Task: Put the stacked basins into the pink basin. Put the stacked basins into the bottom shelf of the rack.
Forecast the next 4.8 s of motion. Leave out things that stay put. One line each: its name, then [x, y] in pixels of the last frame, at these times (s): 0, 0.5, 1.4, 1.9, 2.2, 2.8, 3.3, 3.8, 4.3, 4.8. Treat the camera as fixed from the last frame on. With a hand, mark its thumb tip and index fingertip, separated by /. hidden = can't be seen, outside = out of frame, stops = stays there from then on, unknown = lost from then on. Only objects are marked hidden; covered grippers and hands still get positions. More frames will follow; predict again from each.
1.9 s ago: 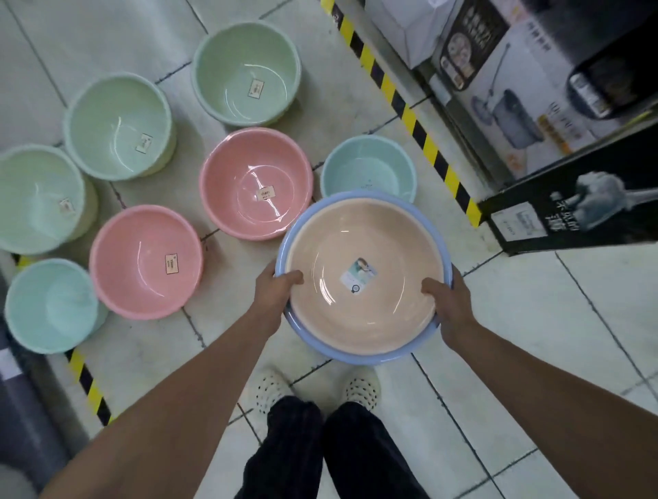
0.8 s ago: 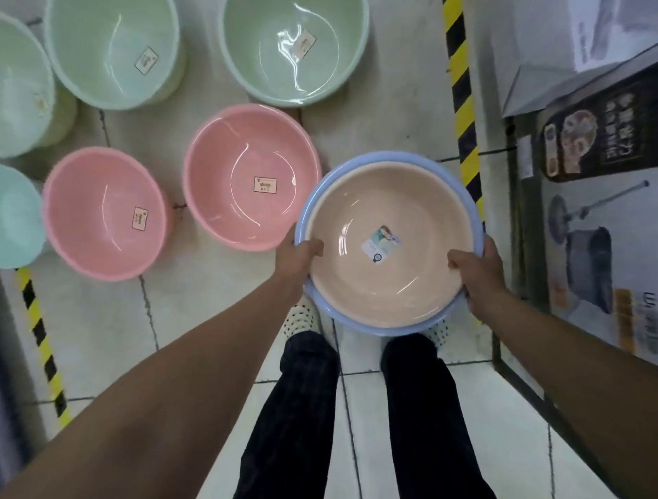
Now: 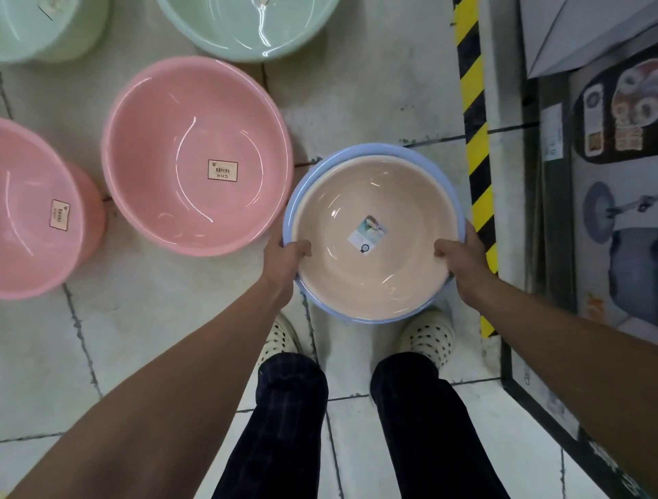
beige basin nested in blue basin: [374, 234] [373, 237] [80, 161] [111, 140] [141, 155] [176, 164] [183, 163] [145, 168] outside outside
pink basin: [197, 156] [197, 156] [197, 156] [197, 156] [197, 156] [197, 156] [198, 163] [170, 174] outside outside
left hand: [309, 253]/[305, 224] [309, 250]/[313, 230] outside [22, 190]/[26, 167] [80, 201]/[60, 175] [117, 197]/[107, 177] [122, 178]/[106, 175] [80, 214]/[82, 205] outside outside
right hand: [435, 248]/[442, 218] [435, 245]/[438, 219] [173, 83]/[206, 44] [185, 103]/[198, 82] [211, 120]/[206, 97] [233, 137]/[251, 134] [231, 135]/[241, 112] [187, 115]/[196, 84] outside outside

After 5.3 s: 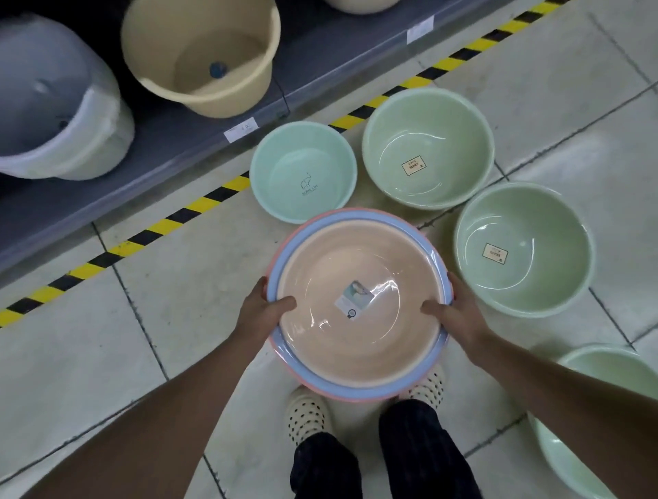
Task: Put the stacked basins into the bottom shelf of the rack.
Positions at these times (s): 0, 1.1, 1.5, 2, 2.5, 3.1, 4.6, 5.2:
beige basin nested in blue basin: [360, 306] [367, 288] [429, 320] [513, 469] [462, 455] [458, 453] [466, 458] [472, 461]
pink basin: [359, 306] [366, 285] [427, 318] [500, 453] [449, 438] stops
left hand: [295, 303]/[289, 288] [310, 290]/[307, 285] [364, 296]/[361, 286] [468, 419]/[462, 398] [430, 424]/[427, 404] [427, 415]/[421, 409] [430, 423]/[430, 410] [435, 431]/[433, 421]
right hand: [425, 310]/[425, 278] [423, 292]/[420, 276] [494, 348]/[504, 323] outside outside/[508, 483] [499, 491]/[506, 484] outside/[509, 493] outside/[508, 486]

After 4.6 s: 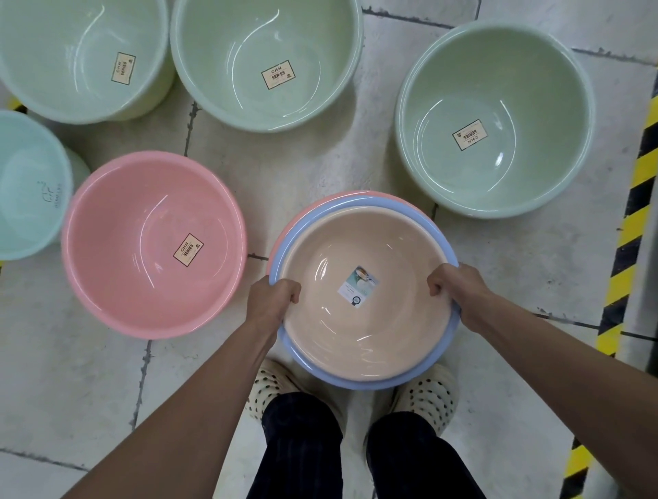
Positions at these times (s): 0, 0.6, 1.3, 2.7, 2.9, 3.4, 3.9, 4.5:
beige basin nested in blue basin: [364, 293] [371, 291] [389, 291] [163, 416] outside outside outside outside
left hand: [295, 299]/[298, 285] [302, 303]/[303, 293] [322, 304]/[317, 290] outside/[19, 425] outside outside outside outside
right hand: [433, 292]/[433, 282] [439, 286]/[432, 276] [456, 286]/[449, 277] [271, 323]/[299, 276] [64, 312]/[73, 270] outside outside outside

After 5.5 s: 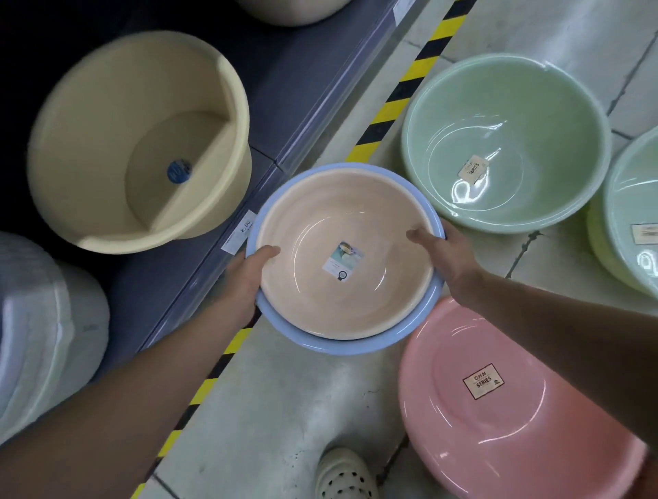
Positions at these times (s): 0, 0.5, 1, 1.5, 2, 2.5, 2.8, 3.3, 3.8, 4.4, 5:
beige basin nested in blue basin: [345, 258] [527, 237] hidden outside outside outside outside outside outside outside [591, 452]
pink basin: outside outside outside outside outside outside outside outside outside outside [523, 411]
left hand: [279, 252]/[275, 246] [374, 218]/[373, 185] outside outside outside outside outside outside outside outside [484, 402]/[474, 362]
right hand: [409, 233]/[411, 222] outside unknown

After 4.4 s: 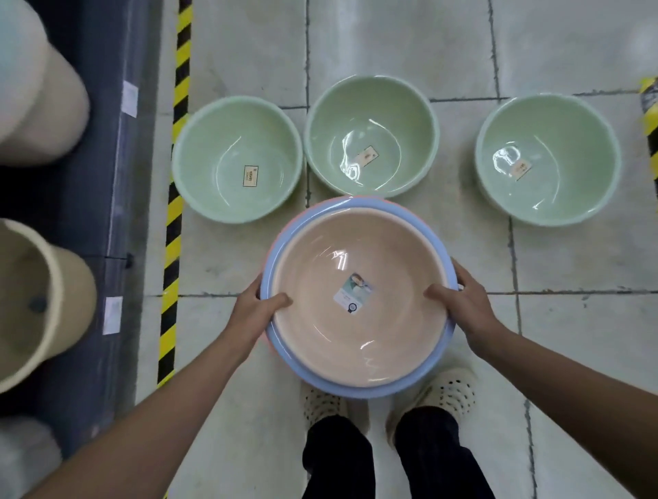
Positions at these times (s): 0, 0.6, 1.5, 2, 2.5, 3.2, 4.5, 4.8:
beige basin nested in blue basin: [359, 297] [324, 307] [328, 314] [348, 315] [521, 201] outside [587, 142] [590, 140]
pink basin: [356, 295] [328, 305] [332, 310] [347, 315] [483, 219] [616, 117] [557, 159] [560, 158]
left hand: [292, 299]/[287, 276] [270, 318]/[262, 301] [284, 317]/[269, 299] [293, 316]/[287, 293] [424, 196]/[409, 163] [604, 37]/[580, 27] [545, 128]/[536, 114] [542, 128]/[537, 119]
right hand: [426, 289]/[432, 260] [376, 295]/[374, 273] [368, 305]/[372, 279] [399, 307]/[397, 284] [637, 198]/[612, 167] outside [639, 151]/[639, 140] [642, 140]/[636, 135]

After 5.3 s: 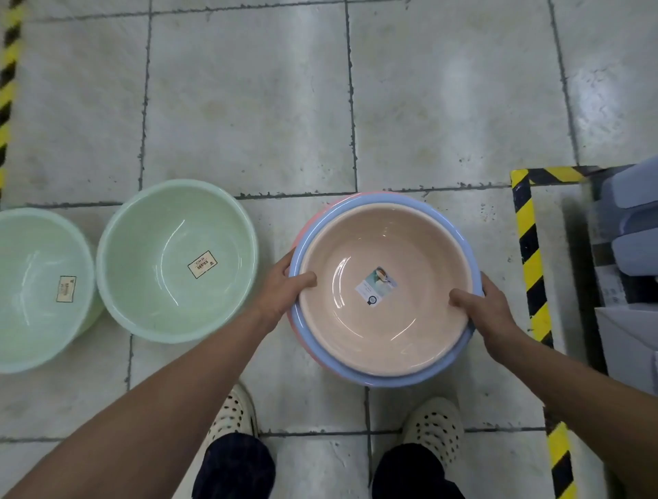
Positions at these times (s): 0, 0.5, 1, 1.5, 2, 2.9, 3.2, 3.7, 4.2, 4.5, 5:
beige basin nested in blue basin: [385, 289] [227, 246] [88, 256] [131, 269] [159, 285] [81, 304] outside outside outside outside outside
pink basin: [381, 287] [222, 244] [87, 259] [130, 273] [157, 286] [81, 308] outside outside outside outside outside
left hand: [315, 282]/[319, 256] [116, 264]/[119, 222] [2, 297]/outside [63, 300]/[60, 279] [103, 312]/[95, 295] [21, 332]/[14, 318] outside outside outside outside outside
right hand: [449, 290]/[454, 269] [320, 224]/[315, 184] [163, 220]/[146, 188] [186, 240]/[187, 221] [204, 257]/[205, 234] [117, 265]/[109, 231] outside outside outside outside outside

